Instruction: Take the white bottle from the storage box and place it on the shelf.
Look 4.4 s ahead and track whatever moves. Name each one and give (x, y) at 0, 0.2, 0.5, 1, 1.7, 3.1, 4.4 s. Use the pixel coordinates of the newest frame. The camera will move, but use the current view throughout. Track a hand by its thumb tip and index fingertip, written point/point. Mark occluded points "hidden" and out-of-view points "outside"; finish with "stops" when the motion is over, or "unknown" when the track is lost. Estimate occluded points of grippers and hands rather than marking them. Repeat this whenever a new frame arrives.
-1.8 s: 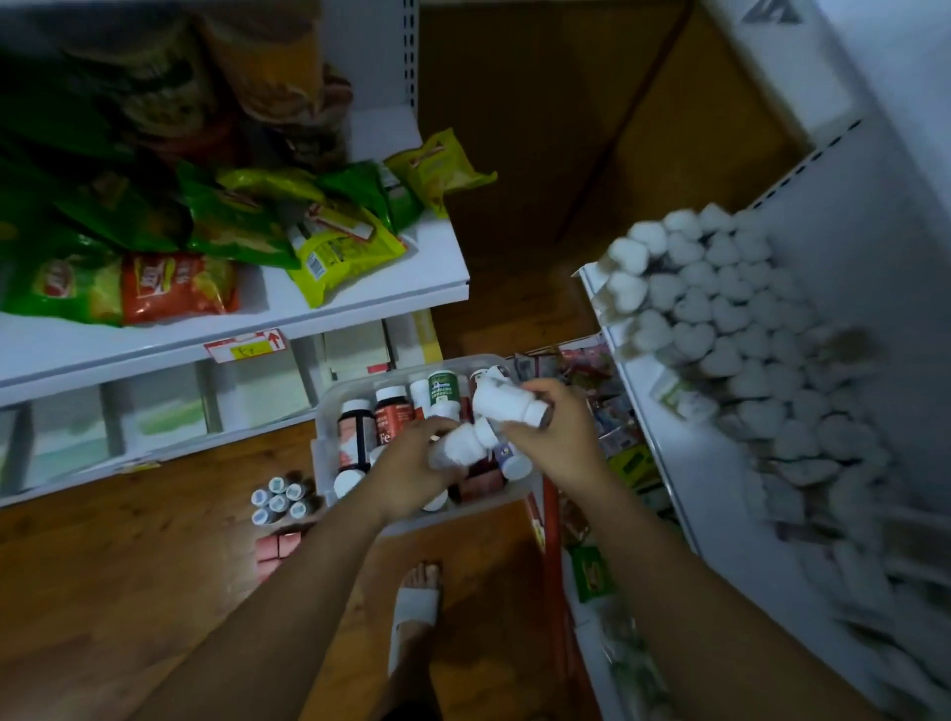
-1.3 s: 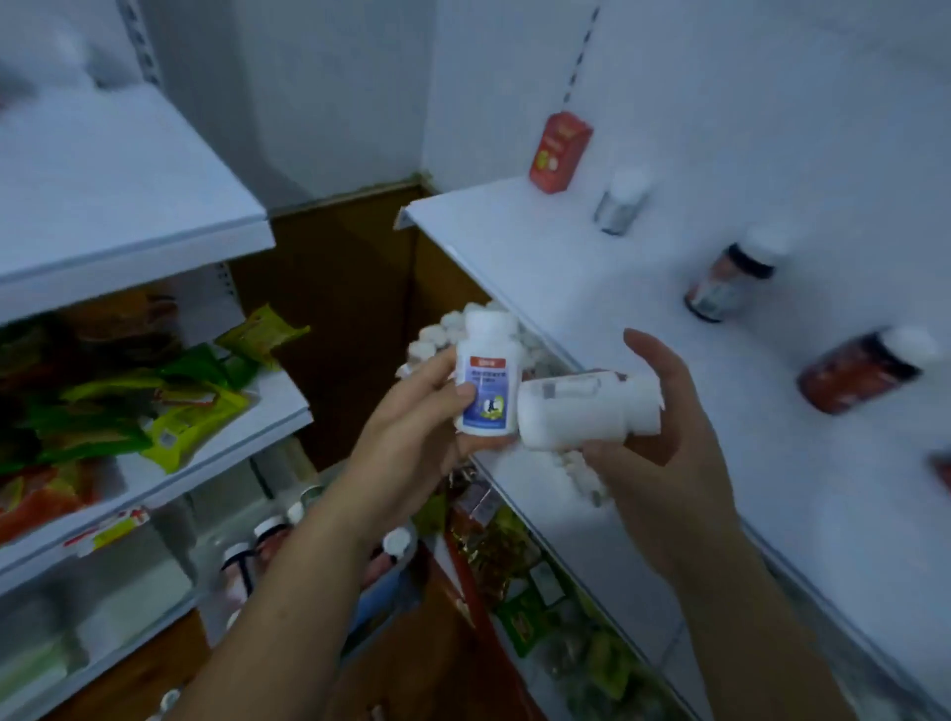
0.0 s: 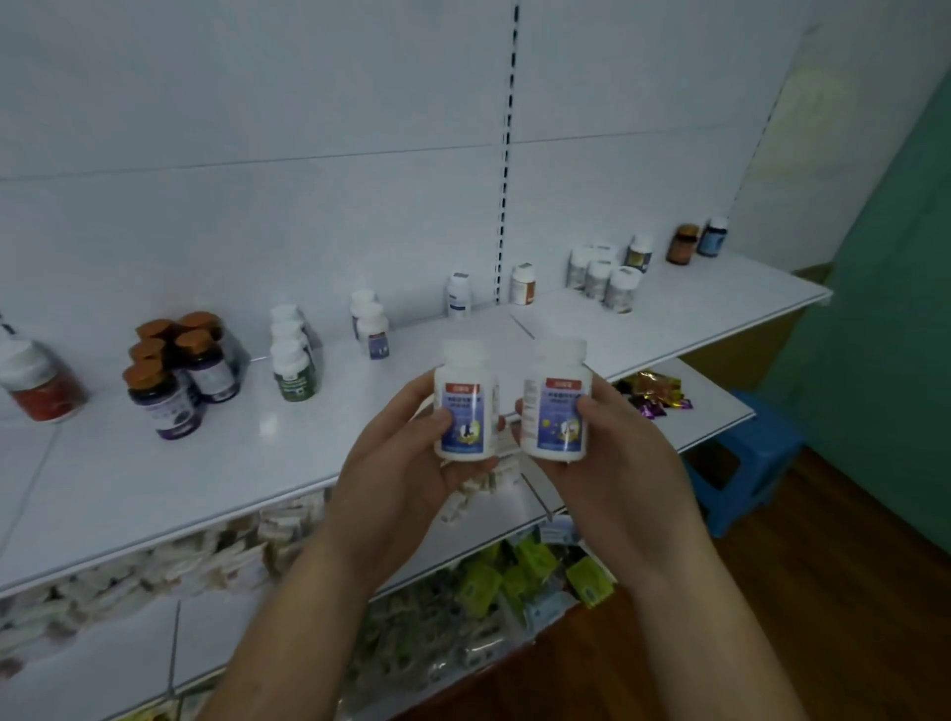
white bottle with blue label: (465, 401) (474, 379) (427, 353) (376, 349) (383, 344) hidden hidden
white bottle with blue label: (557, 401) (539, 375) (468, 342) (415, 314) (395, 302) hidden hidden
left hand: (453, 408)/(470, 372) (465, 385)/(474, 355) (423, 347)/(423, 332) (385, 359)/(369, 329) (388, 358)/(365, 325) outside outside
right hand: (569, 401)/(541, 364) (556, 373)/(532, 347) (476, 343)/(463, 334) (417, 337)/(420, 307) (399, 330)/(402, 301) outside outside

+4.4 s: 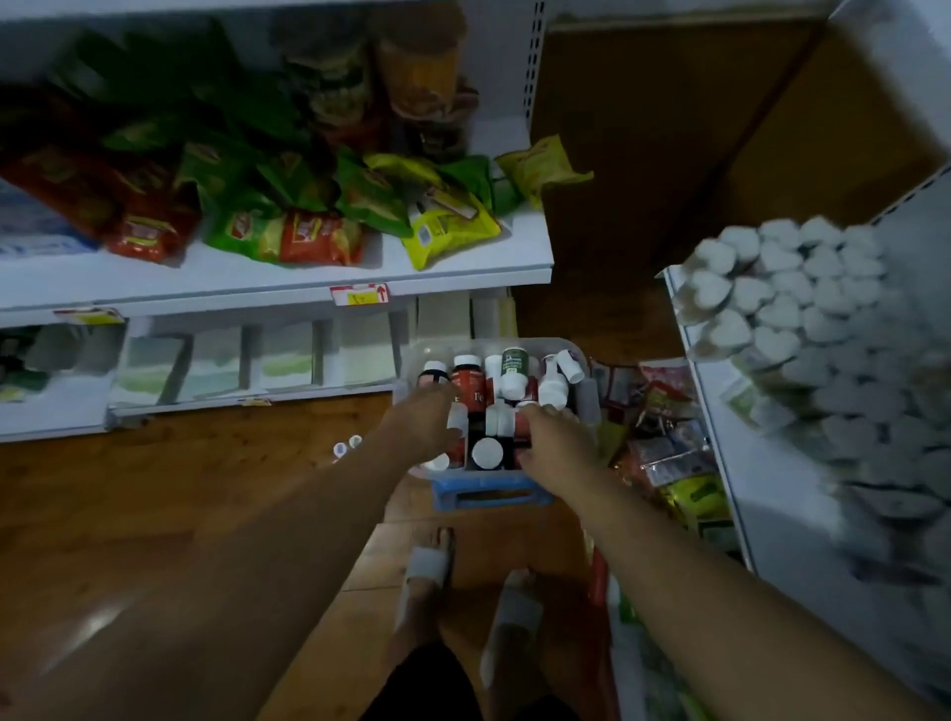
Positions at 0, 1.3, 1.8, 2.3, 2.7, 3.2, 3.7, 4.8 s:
white bottle with red label: (453, 431) outside hidden hidden hidden hidden hidden hidden
white bottle with red label: (508, 422) outside hidden hidden hidden hidden hidden hidden
left hand: (459, 434)/(455, 395) outside unknown
right hand: (524, 452)/(523, 413) outside unknown

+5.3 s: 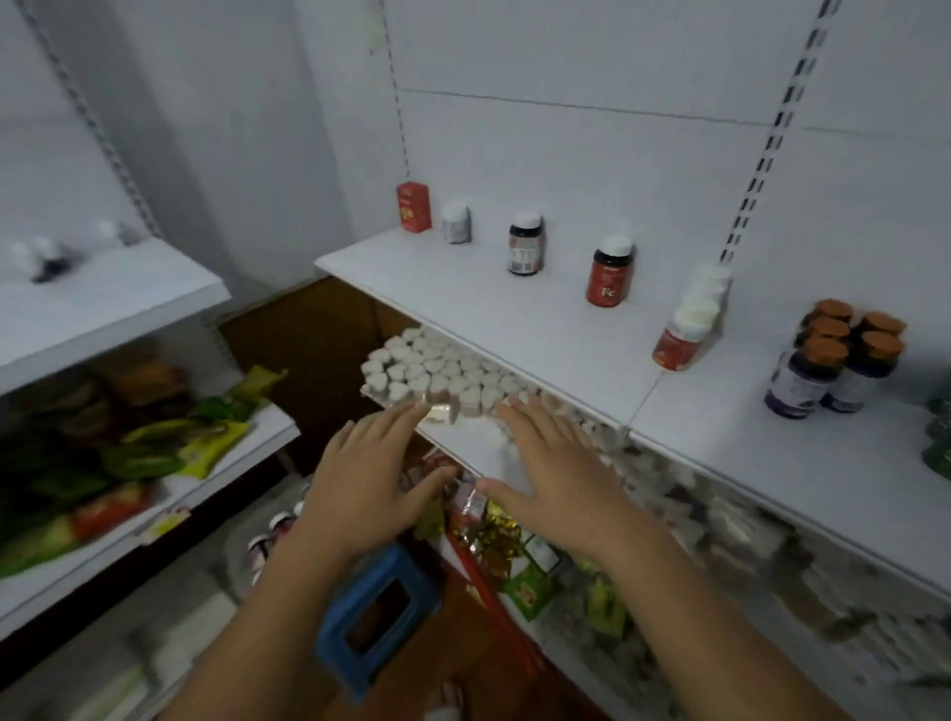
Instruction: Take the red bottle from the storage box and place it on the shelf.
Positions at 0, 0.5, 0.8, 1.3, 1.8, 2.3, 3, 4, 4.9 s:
dark bottle with pink label: (253, 554) (253, 554) (253, 554) (249, 550) (257, 545) (265, 540) (329, 351) (543, 309) (508, 260)
dark red Fe bottle: (280, 533) (280, 533) (280, 533) (282, 532) (282, 530) (290, 521) (380, 349) (603, 332) (601, 298)
left hand: (455, 463)/(431, 398) (223, 544)/(195, 509) (238, 559)/(220, 538) (276, 552)/(251, 542) (282, 552)/(259, 526) (273, 534)/(251, 520) (313, 339)/(331, 327) (541, 284)/(555, 290) (517, 261)/(511, 231)
right hand: (476, 474)/(499, 394) (288, 521)/(304, 471) (271, 535)/(287, 508) (279, 543)/(289, 543) (273, 537)/(288, 544) (293, 514)/(296, 517) (366, 354)/(380, 342) (592, 329)/(603, 317) (571, 303)/(600, 279)

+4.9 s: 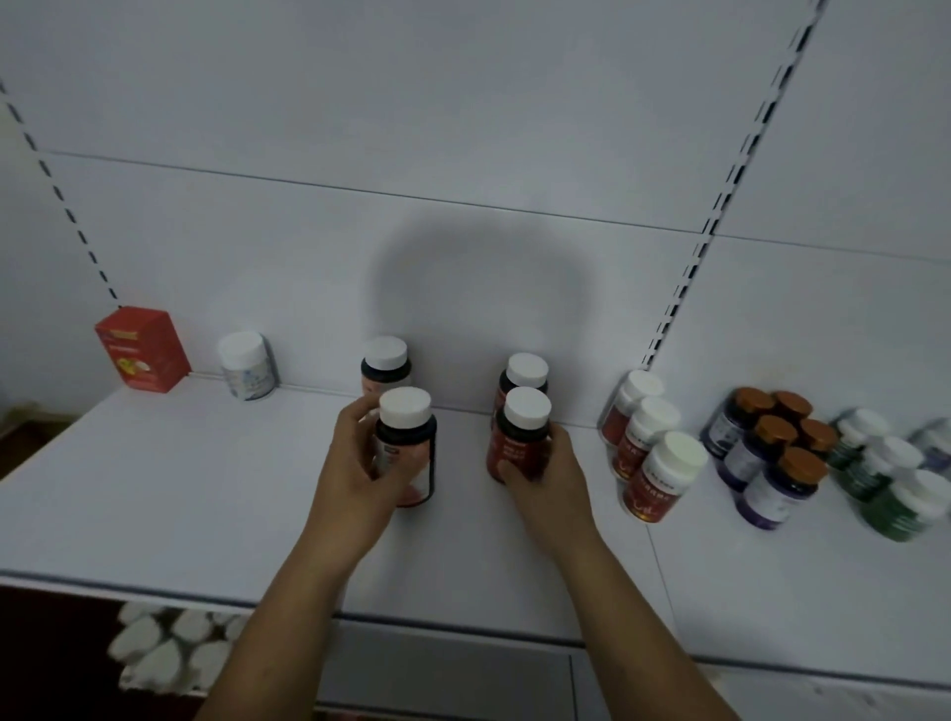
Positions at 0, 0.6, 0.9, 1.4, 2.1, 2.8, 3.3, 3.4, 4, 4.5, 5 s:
dark bottle with pink label: (404, 446) (380, 434) (376, 419) (370, 408) (365, 415) stops
left hand: (423, 447)/(391, 398) (400, 441)/(364, 401) (394, 426)/(351, 379) (382, 430)/(344, 369) (342, 529)/(276, 456) outside outside outside outside outside outside
right hand: (503, 468)/(527, 423) (503, 477)/(546, 418) (458, 489)/(475, 414) (409, 531)/(424, 429) (422, 639)/(402, 499) outside outside outside outside outside outside/(384, 718)

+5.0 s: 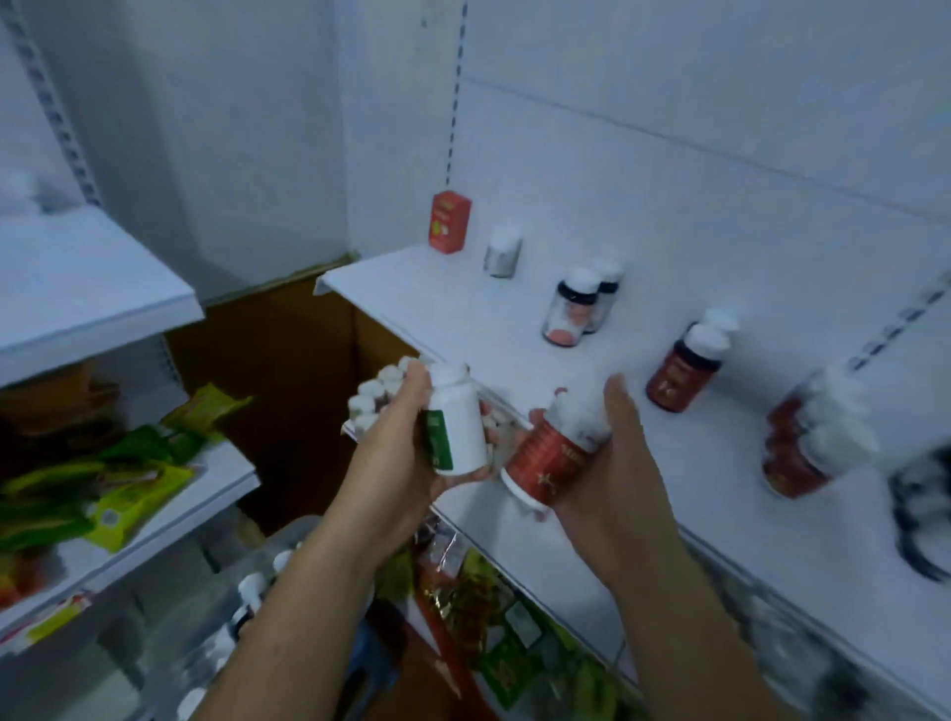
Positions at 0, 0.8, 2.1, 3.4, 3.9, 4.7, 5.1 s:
white bottle with green label: (453, 421) (737, 465) (742, 457) (803, 472) (807, 474) outside outside
white bottle with red label: (556, 450) (830, 511) (870, 496) (865, 429) stops
left hand: (427, 365)/(477, 382) (758, 446)/(763, 431) (754, 436)/(762, 416) (824, 455)/(829, 439) (829, 456)/(832, 444) outside outside
right hand: (594, 382)/(549, 396) (815, 505)/(856, 471) (830, 530)/(839, 501) (916, 451)/(865, 442) (913, 442)/(871, 439) outside outside

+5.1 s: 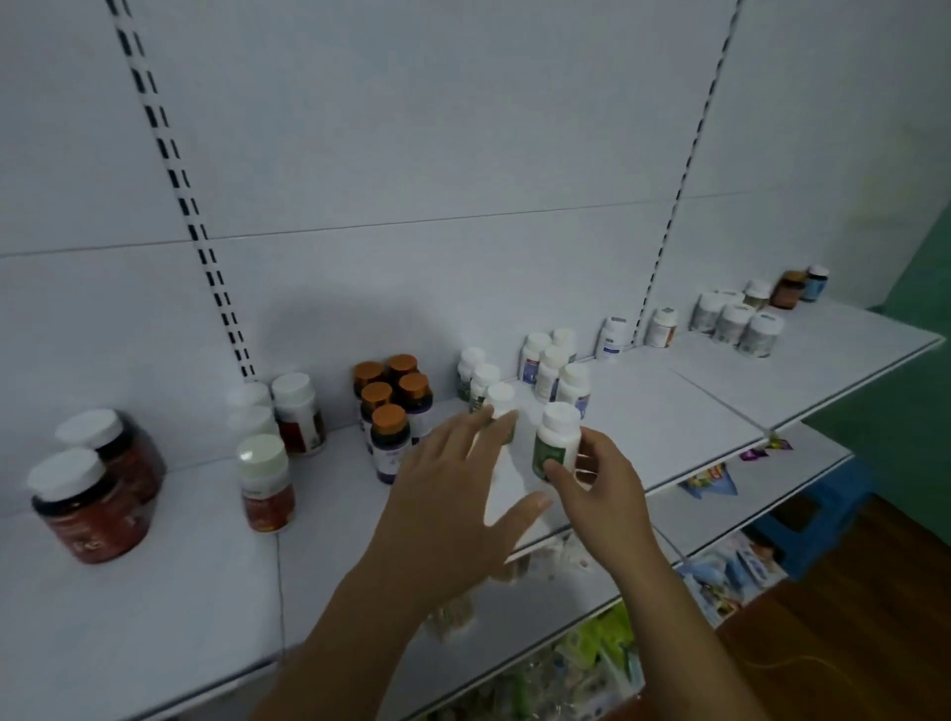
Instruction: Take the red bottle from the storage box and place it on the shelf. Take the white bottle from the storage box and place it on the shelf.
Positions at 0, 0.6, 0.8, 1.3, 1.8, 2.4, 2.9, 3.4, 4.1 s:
white bottle with green label: (557, 442) (549, 421) (549, 416) (532, 378) (512, 360) (535, 347) hidden hidden hidden
left hand: (545, 490)/(512, 406) (548, 453)/(506, 400) (543, 443)/(501, 394) (543, 425)/(502, 374) (550, 426)/(501, 371) (514, 423)/(459, 372) outside unknown
right hand: (549, 465)/(563, 432) (559, 452)/(573, 431) (543, 453)/(541, 433) (530, 390)/(521, 402) (518, 369)/(508, 377) (519, 365)/(517, 341) (186, 706)/(108, 562) unknown

